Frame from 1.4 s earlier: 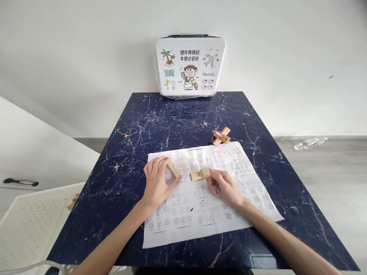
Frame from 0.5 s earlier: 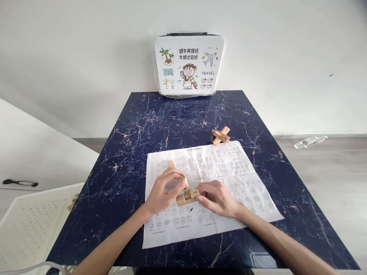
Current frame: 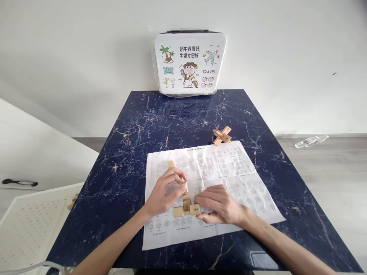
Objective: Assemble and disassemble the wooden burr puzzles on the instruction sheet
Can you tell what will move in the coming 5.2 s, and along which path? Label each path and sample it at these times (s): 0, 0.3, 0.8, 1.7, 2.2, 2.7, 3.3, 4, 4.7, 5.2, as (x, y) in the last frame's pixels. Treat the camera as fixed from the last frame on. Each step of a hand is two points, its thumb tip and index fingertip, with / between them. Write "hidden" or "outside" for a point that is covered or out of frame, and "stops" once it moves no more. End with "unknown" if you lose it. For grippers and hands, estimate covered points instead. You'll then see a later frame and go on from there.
light wooden block with wide notch: (186, 200) (185, 195) (171, 174) (175, 172) hidden hidden (146, 164) stops
light wooden notched block marked 3: (187, 211) (187, 213) (199, 177) (187, 175) (177, 176) (152, 162) (147, 160) stops
brown wooden slotted plank marked 1: (222, 135) (222, 135) (222, 135) (222, 135) (222, 135) (222, 135) (221, 136) (221, 136) (217, 137) (206, 150)
brown wooden plank with side notch: (222, 135) (222, 135) (222, 135) (222, 135) (222, 135) (222, 135) (221, 136) (220, 136) (217, 137) (207, 150)
orange-brown wooden slotted plank: (222, 135) (222, 135) (222, 135) (222, 135) (222, 135) (222, 135) (221, 136) (221, 136) (218, 137) (207, 150)
left hand: (185, 186)/(183, 193) (184, 181)/(181, 189) (168, 165)/(166, 172) (187, 189)/(182, 160) (183, 179)/(185, 163) (160, 162)/(155, 150) (175, 174)/(177, 169) stops
right hand: (199, 218)/(194, 207) (197, 224)/(190, 211) (205, 182)/(202, 182) (196, 185)/(186, 175) (197, 187)/(185, 177) (206, 174)/(199, 171) (225, 154)/(224, 138) (225, 154)/(229, 137) (229, 153)/(226, 138) (215, 170)/(206, 155)

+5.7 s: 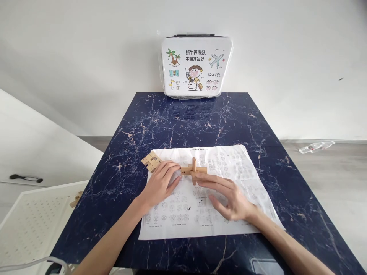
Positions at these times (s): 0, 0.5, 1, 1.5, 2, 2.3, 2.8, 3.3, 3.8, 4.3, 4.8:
brown wooden slotted plank marked 1: (194, 170) (201, 173) (192, 188) (190, 190) (188, 189) (187, 191) (169, 168) (173, 167) (167, 159) stops
brown wooden plank with side notch: (194, 170) (197, 171) (191, 189) (189, 189) (189, 189) (187, 189) (190, 183) (190, 182) (190, 182) (189, 185) (186, 183)
orange-brown wooden slotted plank: (195, 170) (203, 175) (196, 188) (196, 188) (195, 187) (196, 188) (195, 184) stops
left hand: (180, 177)/(185, 170) (182, 181)/(187, 175) (193, 214)/(190, 169) (192, 209)/(193, 175) (191, 210)/(192, 174) (192, 214)/(190, 173) (180, 179)/(163, 153) (182, 175)/(169, 158) (185, 187)/(186, 166) (194, 193)/(192, 187) (191, 191)/(188, 187)
right hand: (211, 195)/(197, 185) (208, 180)/(206, 175) (204, 192)/(202, 189) (203, 191)/(200, 191) (203, 190)/(200, 189) (203, 190)/(199, 189) (204, 186)/(202, 186) (203, 186)/(202, 186) (203, 187)/(202, 187) (203, 189)/(201, 190) (207, 186)/(204, 186)

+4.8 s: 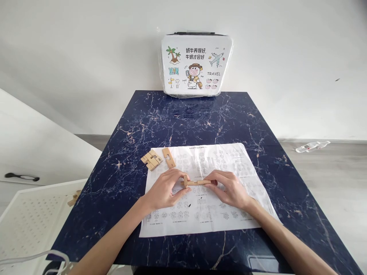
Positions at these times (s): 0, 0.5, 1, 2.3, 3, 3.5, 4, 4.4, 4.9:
brown wooden plank with side notch: (186, 181) (187, 182) (167, 158) (178, 155) stops
orange-brown wooden slotted plank: (198, 183) (200, 184) (206, 162) (171, 156) stops
left hand: (191, 189)/(188, 184) (190, 191)/(186, 189) (169, 163)/(171, 170) (154, 182)/(155, 180) (158, 202)/(160, 199) (157, 203)/(161, 200) (156, 204)/(160, 201) stops
right hand: (206, 184)/(204, 184) (207, 184)/(204, 184) (215, 166)/(215, 167) (204, 188)/(199, 183) (213, 199)/(209, 200) (215, 201)/(212, 200) (215, 201)/(213, 199) stops

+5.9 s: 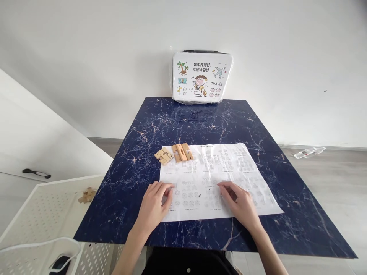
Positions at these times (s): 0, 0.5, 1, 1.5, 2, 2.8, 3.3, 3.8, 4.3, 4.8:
light wooden bar with small notch: (163, 156) (163, 156) (163, 156) (163, 156) (163, 156) (165, 154) (164, 155) (163, 154) (168, 155) (195, 193)
light wooden block with wide notch: (161, 159) (161, 159) (161, 159) (161, 159) (161, 159) (162, 159) (161, 159) (160, 158) (163, 160) (189, 200)
light wooden notched block marked 3: (167, 154) (167, 154) (167, 154) (167, 154) (167, 154) (168, 152) (168, 153) (167, 152) (171, 153) (199, 193)
left hand: (171, 192)/(174, 191) (171, 190)/(174, 189) (172, 189)/(174, 189) (172, 188)/(174, 188) (172, 189)/(174, 188) (172, 158)/(163, 144) (170, 158)/(163, 147) (169, 156)/(161, 146) (173, 159)/(166, 147) (199, 203)/(198, 180)

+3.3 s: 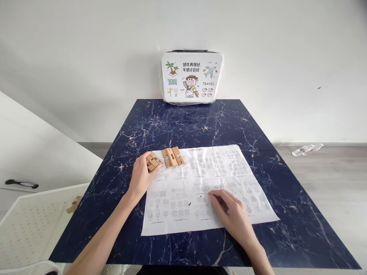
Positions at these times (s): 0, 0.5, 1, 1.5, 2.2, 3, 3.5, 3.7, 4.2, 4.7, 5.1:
light wooden bar with small notch: (153, 162) (151, 161) (155, 163) (182, 205) (180, 207) (176, 207) stops
light wooden block with wide notch: (150, 166) (148, 165) (152, 167) (178, 211) (173, 210) (169, 217) (169, 236) (167, 239) (164, 224) (166, 221) (166, 221)
light wooden notched block marked 3: (157, 159) (155, 159) (159, 160) (188, 203) (186, 206) (179, 222) (176, 233) (174, 235) (164, 230) (170, 227) (171, 228)
left hand: (159, 165)/(152, 153) (158, 163)/(149, 152) (161, 166)/(153, 154) (189, 215)/(186, 190) (174, 221)/(171, 196) (174, 229)/(163, 196) (176, 256)/(167, 199) (175, 259)/(169, 200) (172, 246)/(166, 201) (175, 244)/(168, 202) (176, 242)/(170, 204)
right hand: (213, 197)/(209, 199) (213, 197)/(209, 199) (212, 198)/(208, 200) (211, 198)/(208, 200) (190, 221)/(184, 194) (184, 232)/(174, 203) (187, 237)/(160, 217) (180, 237)/(156, 232) (175, 250)/(154, 226) (184, 235)/(179, 224) (184, 237)/(177, 226)

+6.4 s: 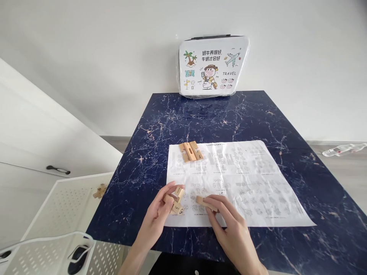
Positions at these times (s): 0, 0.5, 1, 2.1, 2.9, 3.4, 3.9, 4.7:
light wooden bar with small notch: (206, 203) (216, 201) (219, 202) (209, 179) (195, 171) (194, 174) hidden hidden
light wooden block with wide notch: (178, 194) (191, 184) stops
light wooden notched block marked 3: (174, 205) (175, 191) (184, 197) (190, 178) (185, 173) (187, 177) stops
left hand: (173, 196)/(176, 184) (181, 194)/(177, 186) (189, 197)/(185, 186) (192, 177)/(194, 174) (198, 187)/(194, 160) (198, 188)/(197, 162) (198, 191)/(198, 165) (196, 192)/(192, 158)
right hand: (210, 210)/(203, 202) (217, 207)/(215, 199) (219, 208)/(218, 199) (215, 181)/(209, 176) (198, 174)/(191, 174) (198, 175)/(190, 175) (192, 180)/(185, 183) (193, 175)/(200, 184)

